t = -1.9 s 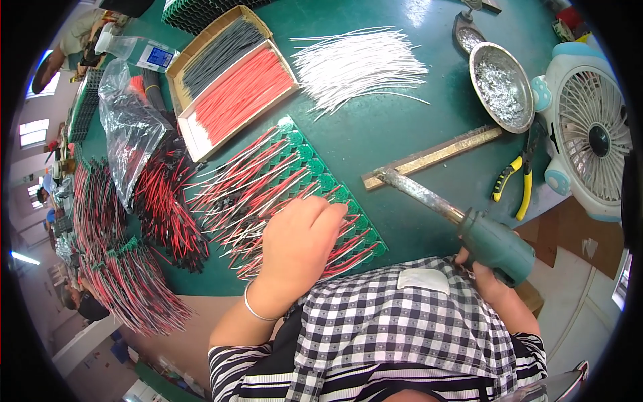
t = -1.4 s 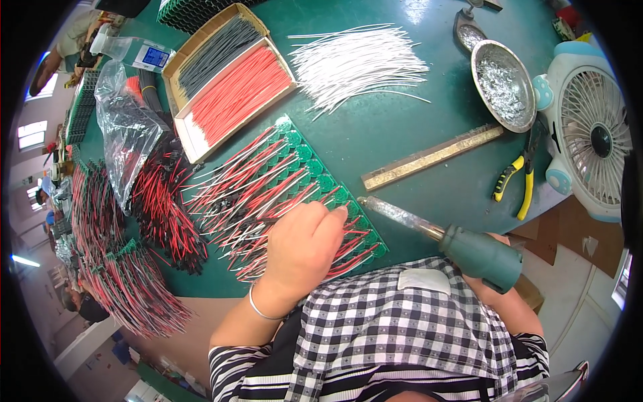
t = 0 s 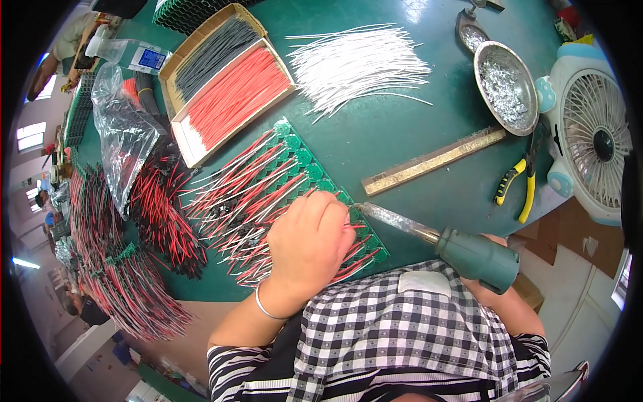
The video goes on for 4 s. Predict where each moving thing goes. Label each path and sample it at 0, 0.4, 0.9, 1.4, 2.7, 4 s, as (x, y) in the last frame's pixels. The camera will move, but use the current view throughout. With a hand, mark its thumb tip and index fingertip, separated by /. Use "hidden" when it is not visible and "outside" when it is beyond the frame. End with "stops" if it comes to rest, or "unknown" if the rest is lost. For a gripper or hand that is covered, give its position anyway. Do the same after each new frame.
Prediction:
green soldering gun: (456, 248) (455, 247) (498, 231) (580, 200) (456, 223) (463, 223)
left hand: (336, 222)/(338, 218) (334, 221)/(338, 217) (336, 220)/(339, 219) (339, 217)/(338, 210) (314, 202)/(319, 193) (315, 197)/(313, 192)
right hand: (456, 278)/(450, 259) (454, 279)/(448, 259) (478, 263)/(474, 237) (562, 227)/(569, 192) (451, 254)/(441, 236) (453, 249)/(444, 233)

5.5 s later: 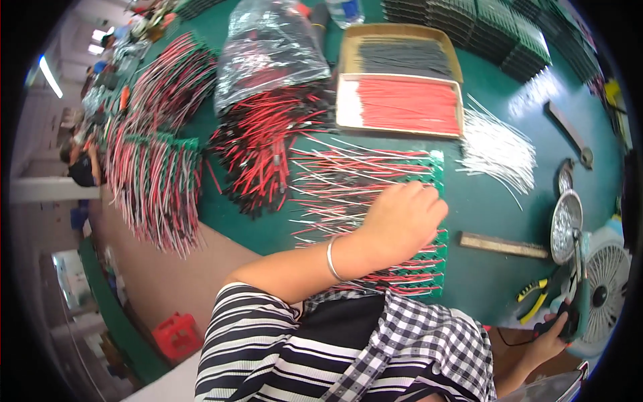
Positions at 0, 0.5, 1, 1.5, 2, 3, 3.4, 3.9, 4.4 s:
green soldering gun: (577, 301) (582, 275) (575, 267) (575, 269) (570, 266) (569, 270) (570, 269) (527, 270) (525, 285)
red and black connector wire: hidden hidden hidden (251, 133) (213, 122) (246, 131) (219, 126) hidden hidden
left hand: (431, 224)/(433, 216) (227, 142)/(224, 145) (211, 176)/(207, 164) (255, 135)/(246, 135) (220, 146)/(214, 124) (249, 132)/(243, 128) (228, 123)/(222, 127) (419, 186)/(427, 183) (423, 209)/(429, 204)
right hand: (565, 314)/(569, 301) (569, 297)/(578, 277) (560, 289)/(570, 269) (560, 288)/(567, 269) (557, 284)/(563, 265) (554, 286)/(562, 267) (555, 287)/(561, 267) (526, 294)/(515, 272) (506, 307)/(505, 288)

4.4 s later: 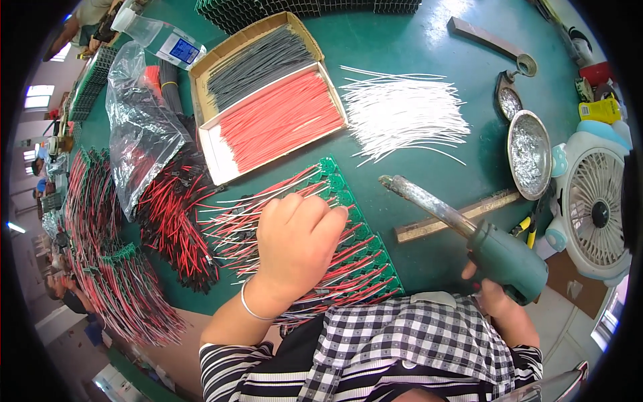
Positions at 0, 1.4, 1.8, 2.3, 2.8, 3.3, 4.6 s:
green soldering gun: (490, 246) (469, 245) (466, 250) (457, 249) (451, 248) (492, 217) (450, 235)
right hand: (475, 278)/(468, 256) (456, 270)/(452, 256) (458, 269)/(454, 256) (451, 274)/(446, 263) (450, 268)/(443, 248) (484, 260)/(478, 216) (446, 262)/(444, 234)

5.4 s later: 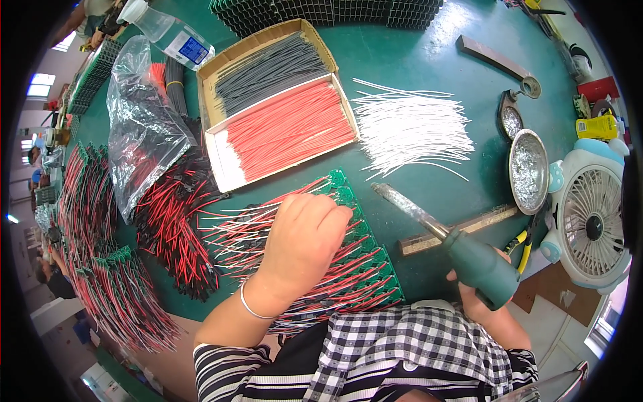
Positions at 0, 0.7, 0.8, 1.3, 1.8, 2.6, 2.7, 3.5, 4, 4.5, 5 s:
green soldering gun: (464, 253) (455, 255) (453, 254) (470, 253) (501, 233) (510, 223) (510, 220) (481, 226) (470, 221) (451, 225) (446, 225)
left hand: (337, 225)/(345, 216) (334, 221)/(342, 213) (335, 221)/(342, 213) (337, 221)/(345, 213) (341, 231)/(339, 219) (168, 246)/(167, 244) (166, 247)/(164, 244) (317, 197)/(319, 187) (318, 196)/(325, 184) (324, 197)/(330, 187) (324, 197)/(331, 187)
right hand: (452, 281)/(450, 260) (450, 279)/(447, 254) (449, 279)/(448, 253) (452, 282)/(448, 269) (489, 270)/(490, 231) (497, 258)/(496, 221) (498, 257)/(497, 220) (464, 261)/(459, 244) (466, 261)/(467, 216) (447, 266)/(443, 241) (446, 266)/(442, 242)

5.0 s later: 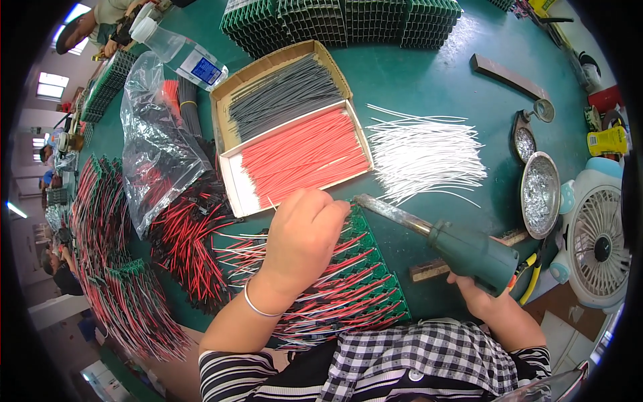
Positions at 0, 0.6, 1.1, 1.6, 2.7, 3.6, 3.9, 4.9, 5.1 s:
green soldering gun: (452, 242) (471, 236) (456, 240) (450, 240) (517, 219) (510, 218) (508, 216) (459, 261) (454, 260)
red and black connector wire: hidden hidden hidden hidden hidden (187, 229) (164, 237) hidden hidden
left hand: (338, 216)/(345, 207) (339, 215)/(344, 208) (335, 213)/(341, 207) (334, 214)/(340, 208) (184, 230)/(181, 227) (185, 230)/(181, 231) (168, 236)/(164, 239) (336, 228)/(346, 221) (335, 229)/(345, 222)
right hand: (452, 282)/(448, 258) (461, 277)/(457, 259) (453, 280)/(451, 256) (450, 281)/(447, 257) (505, 259)/(500, 223) (501, 260)/(499, 220) (500, 258)/(498, 218) (453, 291)/(454, 259) (450, 289)/(451, 261)

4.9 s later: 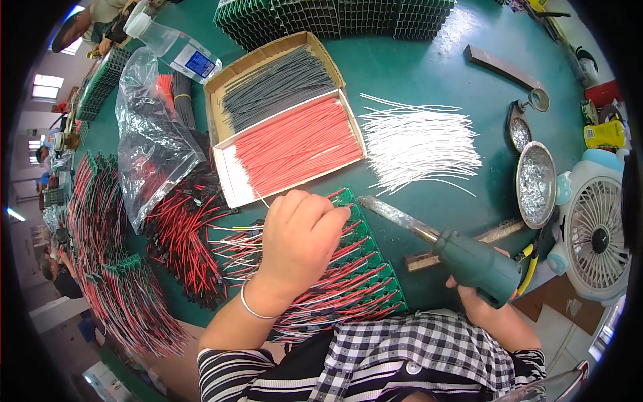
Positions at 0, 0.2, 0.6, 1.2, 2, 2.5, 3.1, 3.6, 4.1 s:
green soldering gun: (458, 253) (454, 253) (451, 253) (469, 251) (454, 255) (516, 251) (521, 256) (525, 249) (530, 246)
green circuit board panel with wires: (344, 231) (344, 231) (344, 231) (344, 231) (344, 231) (344, 231) (296, 218) (294, 269) (341, 252)
left hand: (332, 222)/(342, 214) (331, 222)/(341, 215) (331, 221)/(341, 215) (338, 216)/(341, 211) (334, 214)/(337, 213) (333, 211)/(336, 209) (295, 237)/(280, 201) (307, 299)/(304, 269) (341, 304)/(325, 241)
right hand: (453, 284)/(453, 252) (450, 283)/(450, 253) (448, 285)/(448, 253) (461, 282)/(453, 264) (448, 285)/(446, 262) (504, 290)/(486, 248) (518, 286)/(501, 256) (517, 277)/(512, 245) (522, 270)/(513, 242)

